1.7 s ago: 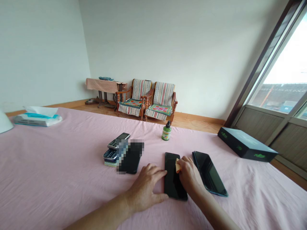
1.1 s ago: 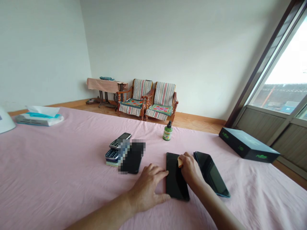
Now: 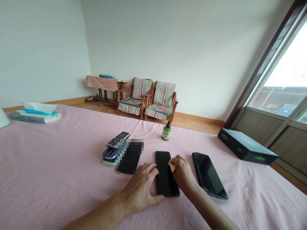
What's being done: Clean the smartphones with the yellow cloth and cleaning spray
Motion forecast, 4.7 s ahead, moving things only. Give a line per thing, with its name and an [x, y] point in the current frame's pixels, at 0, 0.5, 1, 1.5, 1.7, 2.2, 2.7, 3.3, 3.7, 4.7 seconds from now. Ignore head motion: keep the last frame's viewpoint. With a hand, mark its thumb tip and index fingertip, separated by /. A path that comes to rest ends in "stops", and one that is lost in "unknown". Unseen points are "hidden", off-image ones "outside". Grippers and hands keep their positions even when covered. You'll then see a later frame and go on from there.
yellow cleaning cloth: [172, 167] [175, 178] [169, 156] [182, 204] [175, 184] [165, 173] [164, 165] [165, 159] [165, 157] [159, 158]
right hand: [175, 166]/[168, 167] [179, 177]/[171, 180] [172, 156]/[167, 158] [181, 200]/[176, 207] [177, 180]/[171, 187] [166, 170]/[161, 175] [166, 162]/[162, 165] [167, 158]/[161, 161] [167, 158]/[161, 159] [160, 157]/[156, 160]

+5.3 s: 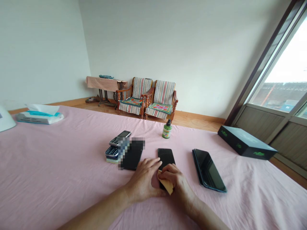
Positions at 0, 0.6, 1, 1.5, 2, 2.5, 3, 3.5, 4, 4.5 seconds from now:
yellow cleaning cloth: [166, 183] [175, 196] [173, 196] [180, 196] [186, 190] [172, 158] [163, 158] [182, 170] [186, 166] [188, 163]
left hand: [166, 199]/[164, 164] [166, 198]/[165, 163] [166, 198]/[165, 164] [166, 196]/[164, 163] [165, 194]/[166, 168] [164, 194]/[164, 188] [164, 195]/[163, 189] [162, 191]/[163, 182] [166, 192]/[169, 180] [164, 178]/[169, 165]
right hand: [160, 185]/[159, 186] [169, 191]/[167, 197] [167, 192]/[164, 197] [176, 191]/[175, 198] [183, 185]/[183, 192] [171, 159]/[166, 159] [162, 156]/[159, 160] [179, 175]/[173, 175] [179, 165]/[177, 167] [181, 160]/[179, 162]

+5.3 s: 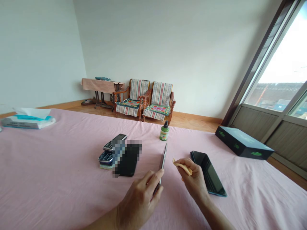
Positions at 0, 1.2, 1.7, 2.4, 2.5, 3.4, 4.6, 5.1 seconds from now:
yellow cleaning cloth: [183, 167] [171, 159] [175, 157] [169, 156] [168, 160] [168, 150] [171, 150] [166, 159]
smartphone with silver back: [162, 167] [163, 165] [162, 166] [162, 162] [162, 162] [163, 162] [163, 159] [161, 157]
left hand: [157, 186]/[166, 171] [158, 186]/[168, 174] [156, 182]/[163, 180] [158, 181]/[166, 174] [158, 181]/[165, 174] [157, 179]/[165, 177] [167, 180]/[173, 175] unknown
right hand: [176, 165]/[174, 166] [167, 155]/[162, 154] [170, 154]/[166, 151] [166, 153]/[161, 153] [166, 157]/[160, 156] [167, 149]/[161, 149] [168, 148]/[163, 147] [163, 159]/[157, 152]

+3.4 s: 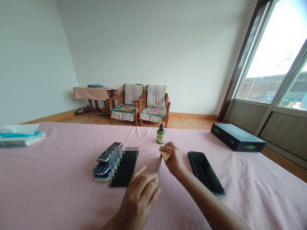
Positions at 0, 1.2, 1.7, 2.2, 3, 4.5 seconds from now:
yellow cleaning cloth: [165, 155] [167, 154] [163, 164] [160, 152] [158, 166] [167, 194]
smartphone with silver back: [159, 168] [160, 165] [158, 163] [155, 161] [153, 163] [160, 165]
left hand: [154, 187]/[162, 184] [165, 186]/[171, 180] unknown
right hand: [163, 153]/[158, 154] [164, 152]/[159, 151] [160, 164]/[153, 158] [160, 153]/[153, 151] [155, 168]/[150, 162] [164, 191]/[156, 179]

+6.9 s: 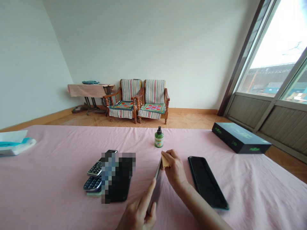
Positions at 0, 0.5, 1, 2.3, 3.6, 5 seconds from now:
yellow cleaning cloth: [165, 161] [167, 163] [168, 163] [169, 158] [160, 168] [159, 172]
left hand: [149, 201]/[156, 180] [148, 202]/[154, 179] [149, 190]/[149, 174] [145, 200]/[154, 186] [146, 200]/[153, 195] [147, 200]/[153, 199]
right hand: [168, 164]/[159, 153] [170, 168]/[165, 168] [172, 164]/[166, 166] [167, 154]/[163, 152] [161, 166]/[153, 163] [163, 174]/[151, 163]

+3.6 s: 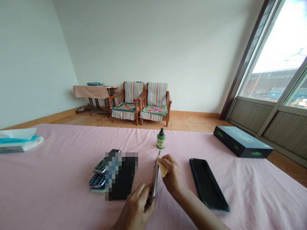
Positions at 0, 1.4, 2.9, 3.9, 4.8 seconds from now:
yellow cleaning cloth: [163, 168] [161, 171] [171, 175] [164, 207] [164, 212]
left hand: [149, 199]/[156, 194] [150, 199]/[155, 198] [148, 194]/[156, 183] [147, 186]/[153, 180] [149, 187]/[154, 182]
right hand: [163, 166]/[155, 163] [165, 174]/[153, 162] [173, 176]/[163, 162] [168, 205]/[157, 187] [169, 208]/[157, 192]

